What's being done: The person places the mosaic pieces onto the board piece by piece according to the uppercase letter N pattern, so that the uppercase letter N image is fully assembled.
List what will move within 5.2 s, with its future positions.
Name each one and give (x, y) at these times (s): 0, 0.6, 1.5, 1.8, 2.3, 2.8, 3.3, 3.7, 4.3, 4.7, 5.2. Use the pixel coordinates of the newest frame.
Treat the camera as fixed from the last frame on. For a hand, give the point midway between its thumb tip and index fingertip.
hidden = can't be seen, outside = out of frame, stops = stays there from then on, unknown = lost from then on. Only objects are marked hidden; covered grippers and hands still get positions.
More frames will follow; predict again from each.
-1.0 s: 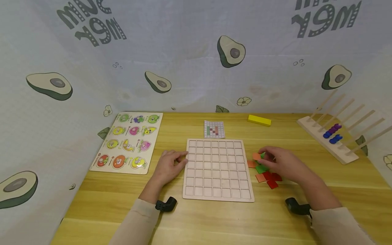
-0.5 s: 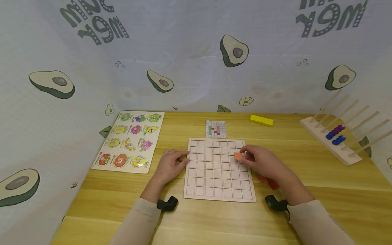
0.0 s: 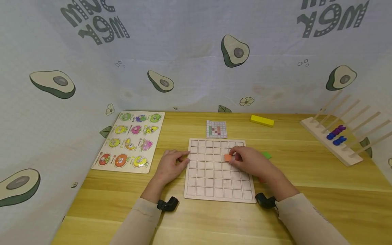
orange square tile: (254, 165) (254, 165) (254, 165) (254, 165) (254, 164) (254, 165) (254, 164) (254, 165) (249, 162) (242, 163) (231, 164)
right hand: (237, 160) (235, 160) (243, 156) (255, 157) (262, 165) (262, 166) (263, 167) (263, 167) (257, 165) (251, 165) (239, 167)

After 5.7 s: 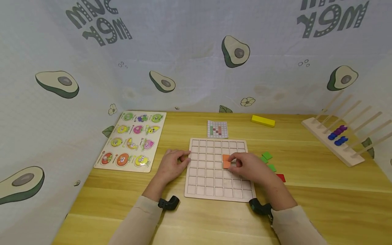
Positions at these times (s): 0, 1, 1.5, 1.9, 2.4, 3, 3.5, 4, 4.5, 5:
right hand: (236, 167) (235, 167) (250, 164) (264, 167) (273, 177) (272, 181) (271, 181) (271, 181) (271, 180) (266, 179)

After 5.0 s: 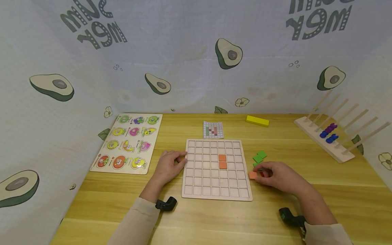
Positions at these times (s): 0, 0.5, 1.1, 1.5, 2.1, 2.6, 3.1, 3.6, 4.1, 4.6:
orange square tile: (253, 175) (240, 173) (227, 174) (224, 173) stops
right hand: (261, 177) (248, 175) (236, 176) (233, 176) (233, 176) (253, 172) (274, 173) (282, 176) stops

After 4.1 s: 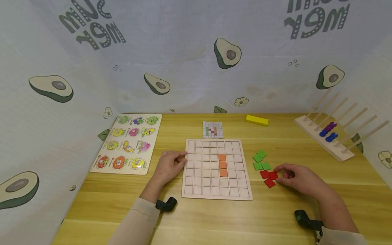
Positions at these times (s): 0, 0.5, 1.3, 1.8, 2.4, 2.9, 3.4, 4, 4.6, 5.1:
red square tile: (273, 175) (273, 175) (264, 172) (250, 174) (237, 176) (228, 180) (224, 181) stops
right hand: (284, 176) (283, 177) (274, 176) (260, 178) (247, 180) (238, 183) (234, 185) (237, 184) (260, 183) (273, 185)

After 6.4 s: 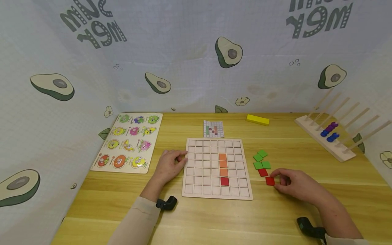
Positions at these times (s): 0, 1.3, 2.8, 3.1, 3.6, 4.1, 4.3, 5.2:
red square tile: (270, 181) (259, 178) (220, 174) (217, 173) stops
right hand: (281, 184) (269, 181) (231, 177) (227, 176) (226, 174) (225, 174) (226, 173) (257, 171)

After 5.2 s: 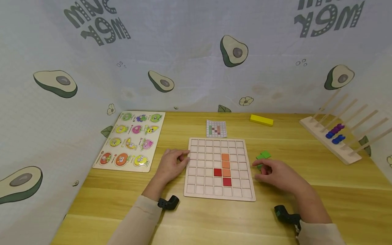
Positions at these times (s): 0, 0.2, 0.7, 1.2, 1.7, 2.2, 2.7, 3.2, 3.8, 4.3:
red square tile: (265, 171) (265, 171) (266, 174) (264, 174) (263, 176) (263, 175) (262, 175) (257, 173) (242, 169) (228, 166)
right hand: (260, 173) (265, 173) (275, 175) (273, 177) (273, 178) (273, 178) (273, 178) (267, 175) (252, 172) (237, 168)

